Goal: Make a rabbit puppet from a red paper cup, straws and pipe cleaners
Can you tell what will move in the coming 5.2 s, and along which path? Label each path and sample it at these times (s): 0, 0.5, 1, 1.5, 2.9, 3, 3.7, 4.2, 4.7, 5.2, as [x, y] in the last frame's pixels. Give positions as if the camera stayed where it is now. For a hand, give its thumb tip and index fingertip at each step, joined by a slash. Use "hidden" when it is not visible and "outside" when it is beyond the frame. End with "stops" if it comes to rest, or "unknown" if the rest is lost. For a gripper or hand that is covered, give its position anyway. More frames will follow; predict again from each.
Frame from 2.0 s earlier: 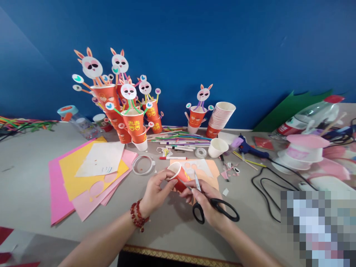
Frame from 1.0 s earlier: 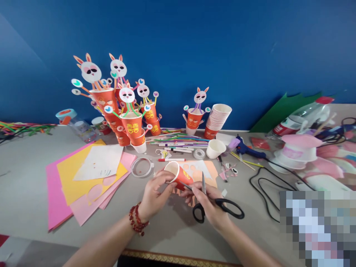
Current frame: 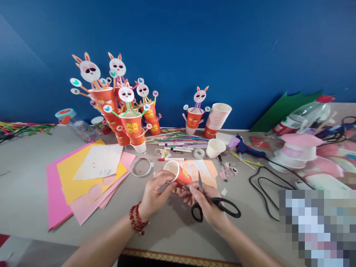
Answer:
red paper cup with gold print: [177, 174] [175, 172] [174, 174] [169, 173] [183, 162] [182, 162] [184, 167] [186, 163] [183, 163] [182, 168]
black-handled scissors: [207, 200] [207, 198] [210, 210] [206, 196] [217, 188] [218, 191] [216, 191] [219, 188] [217, 192] [214, 198]
left hand: [174, 183]/[177, 183] [175, 183]/[179, 184] [175, 183]/[179, 184] [175, 185]/[182, 184] [188, 173]/[194, 173] [187, 172]/[190, 175] [185, 170]/[187, 176] [187, 171]/[192, 172] [187, 172]/[195, 171] [186, 170]/[189, 173]
right hand: [190, 185]/[184, 194] [191, 183]/[186, 192] [188, 192]/[184, 197] [191, 182]/[186, 192] [205, 172]/[200, 182] [201, 176]/[195, 181] [200, 176]/[194, 182] [205, 173]/[200, 183] [202, 176]/[195, 180] [196, 181]/[192, 182]

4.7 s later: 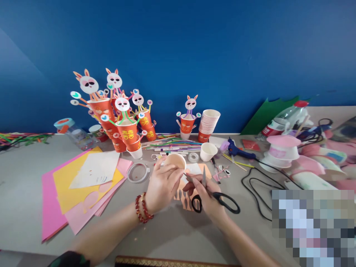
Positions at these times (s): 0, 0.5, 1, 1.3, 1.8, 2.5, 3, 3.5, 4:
red paper cup with gold print: [176, 166] [175, 172] [175, 166] [175, 166] [179, 167] [178, 165] [184, 160] [188, 160] [185, 161]
black-handled scissors: [207, 193] [205, 199] [206, 189] [206, 197] [208, 191] [208, 189] [208, 192] [207, 198] [207, 201]
left hand: [179, 175]/[187, 174] [179, 173]/[182, 176] [180, 176]/[187, 170] [180, 175]/[186, 171] [181, 174]/[186, 170] [182, 176]/[187, 177] [183, 178]/[185, 180] [183, 173]/[182, 178] [185, 177]/[184, 182]
right hand: [193, 178]/[188, 182] [188, 183]/[184, 185] [192, 176]/[189, 183] [191, 182]/[186, 182] [194, 176]/[192, 184] [194, 175]/[190, 183] [194, 178]/[190, 187] [191, 182]/[188, 185] [191, 183]/[186, 184]

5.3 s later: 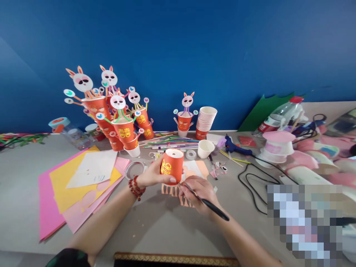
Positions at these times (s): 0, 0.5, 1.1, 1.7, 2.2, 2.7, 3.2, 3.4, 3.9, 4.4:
red paper cup with gold print: [172, 166] [171, 169] [175, 166] [172, 178] [179, 174] [179, 168] [176, 168] [175, 168] [179, 175] [175, 173]
black-handled scissors: [202, 200] [201, 190] [205, 194] [205, 193] [204, 188] [203, 185] [205, 186] [202, 185] [202, 185] [204, 189]
left hand: [176, 182]/[179, 162] [179, 192]/[177, 161] [153, 156]/[180, 150] [176, 184]/[182, 163] [181, 189]/[184, 159] [183, 182]/[179, 160] [183, 177]/[173, 156] [183, 178]/[173, 156] [181, 183]/[178, 170] [182, 177]/[175, 152]
right hand: [184, 186]/[182, 195] [185, 178]/[182, 190] [190, 179]/[188, 185] [188, 179]/[187, 190] [190, 174]/[188, 184] [191, 173]/[187, 184] [193, 171]/[187, 182] [193, 168]/[190, 180] [192, 171]/[189, 182] [192, 175]/[187, 183]

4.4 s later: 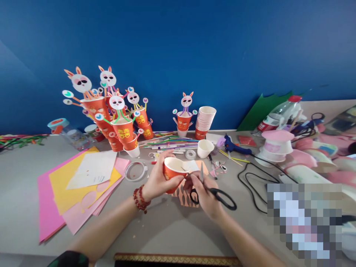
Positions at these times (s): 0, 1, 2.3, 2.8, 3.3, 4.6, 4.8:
red paper cup with gold print: [175, 174] [172, 177] [178, 165] [170, 168] [169, 169] [171, 186] [171, 185]
black-handled scissors: [204, 189] [204, 184] [209, 183] [200, 190] [198, 187] [197, 203] [198, 207]
left hand: [182, 177]/[175, 152] [178, 169]/[180, 159] [164, 168]/[173, 148] [175, 174]/[167, 149] [178, 179]/[167, 155] [183, 183]/[183, 180] [182, 179]/[183, 177]
right hand: [192, 175]/[187, 183] [191, 172]/[187, 182] [198, 168]/[194, 178] [188, 176]/[183, 189] [186, 173]/[182, 193] [176, 198]/[180, 210] [177, 198]/[180, 206]

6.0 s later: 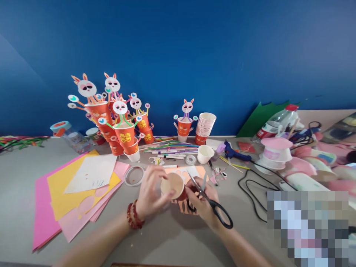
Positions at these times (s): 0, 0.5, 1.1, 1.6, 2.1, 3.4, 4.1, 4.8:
red paper cup with gold print: [174, 188] [176, 182] [168, 211] [151, 197] hidden [153, 190] [150, 194] [160, 185]
black-handled scissors: [207, 200] [208, 192] [196, 195] [177, 192] [178, 191] [179, 183] [179, 186] [186, 180]
left hand: [174, 186]/[170, 177] [166, 179]/[168, 185] [161, 187]/[167, 190] [146, 177]/[154, 177] unknown
right hand: [185, 186]/[187, 193] [193, 175]/[190, 182] [177, 188]/[179, 190] [186, 186]/[179, 191] [190, 198]/[174, 195] [187, 186]/[187, 185] [187, 189]/[186, 189] [187, 185]/[191, 187]

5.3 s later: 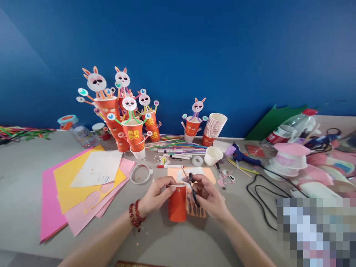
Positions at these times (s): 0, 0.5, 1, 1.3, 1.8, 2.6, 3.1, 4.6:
red paper cup with gold print: [177, 202] [178, 208] [176, 208] [176, 209] [178, 207] [177, 207] [178, 208] [182, 190]
black-handled scissors: [191, 185] [185, 189] [183, 190] [182, 193] [185, 190] [186, 189] [186, 189] [208, 177]
left hand: [175, 185]/[176, 193] [181, 193]/[187, 194] [180, 195]/[184, 196] [180, 196]/[183, 199] [182, 195]/[188, 192] [180, 195]/[185, 195] [181, 193]/[183, 196] [184, 199]/[182, 173]
right hand: [189, 192]/[190, 180] [188, 200]/[188, 188] [188, 202]/[186, 191] [188, 203]/[186, 191] [187, 201]/[188, 189] [188, 200]/[188, 189] [188, 199]/[189, 188] [199, 181]/[199, 178]

